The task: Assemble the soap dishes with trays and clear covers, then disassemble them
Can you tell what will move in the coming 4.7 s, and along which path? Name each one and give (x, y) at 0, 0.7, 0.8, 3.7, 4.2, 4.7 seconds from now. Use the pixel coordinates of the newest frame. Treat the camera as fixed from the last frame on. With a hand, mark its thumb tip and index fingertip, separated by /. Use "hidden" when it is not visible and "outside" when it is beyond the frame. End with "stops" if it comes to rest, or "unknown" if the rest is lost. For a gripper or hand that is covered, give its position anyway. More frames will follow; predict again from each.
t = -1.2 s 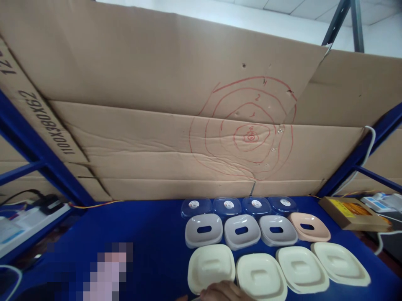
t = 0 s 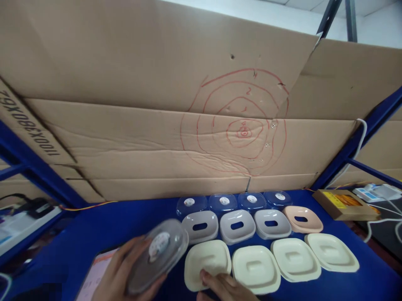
assembled gray soap dish with clear cover: hidden (157, 211) (150, 214) (145, 212) stops

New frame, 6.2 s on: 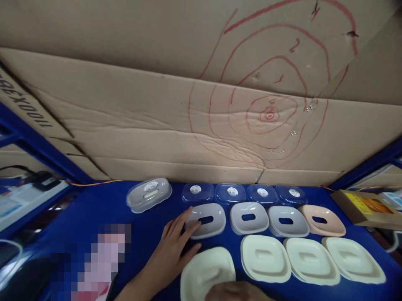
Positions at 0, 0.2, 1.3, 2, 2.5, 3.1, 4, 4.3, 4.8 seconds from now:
cream soap dish base: hidden (211, 270) (208, 268) (217, 257) (217, 257) (217, 257) (210, 252) stops
gray slotted soap tray: (205, 221) (204, 222) (209, 233) (211, 236) (213, 246) (213, 244) (210, 252) stops
left hand: (193, 240)/(201, 223) (193, 238)/(199, 225) (195, 254)/(201, 234) (196, 258)/(205, 237) (195, 270)/(210, 246) (193, 266)/(209, 240) (192, 287)/(208, 239) stops

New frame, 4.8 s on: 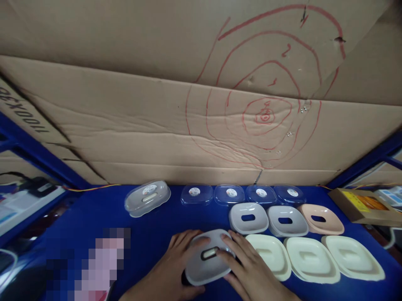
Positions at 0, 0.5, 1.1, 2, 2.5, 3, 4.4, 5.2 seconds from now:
gray slotted soap tray: (209, 256) (209, 256) (210, 255) (210, 254) (208, 254) (207, 253) (210, 251) (210, 242)
clear soap dish cover with sticker: (197, 195) (197, 195) (197, 195) (197, 195) (197, 195) (197, 195) (209, 247) (209, 239)
left hand: (194, 292)/(209, 242) (195, 291)/(210, 242) (193, 286)/(213, 251) (192, 282)/(211, 250) (195, 280)/(208, 246) (206, 210)/(208, 195) (203, 274)/(210, 230) (196, 263)/(200, 223)
right hand: (233, 269)/(216, 253) (230, 270)/(216, 253) (227, 272)/(215, 249) (233, 272)/(216, 251) (233, 272)/(214, 253) (232, 273)/(215, 254) (234, 262)/(226, 239) (237, 252)/(224, 233)

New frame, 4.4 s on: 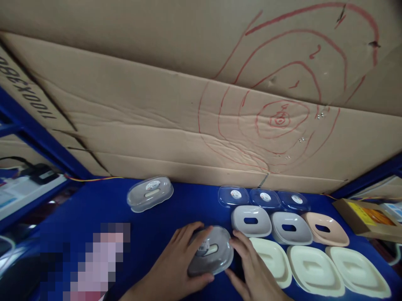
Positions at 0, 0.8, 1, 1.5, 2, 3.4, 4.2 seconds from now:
gray slotted soap tray: (211, 253) (211, 244) stops
clear soap dish cover with sticker: (211, 249) (211, 241) stops
left hand: (203, 276)/(213, 231) (195, 264)/(202, 223) (199, 260)/(204, 223) (199, 262)/(208, 227) (204, 264)/(209, 227) stops
right hand: (235, 267)/(228, 242) (238, 257)/(226, 236) (236, 257)/(227, 233) (235, 263)/(228, 232) (236, 263)/(221, 240) (236, 266)/(219, 241) (236, 269)/(220, 242)

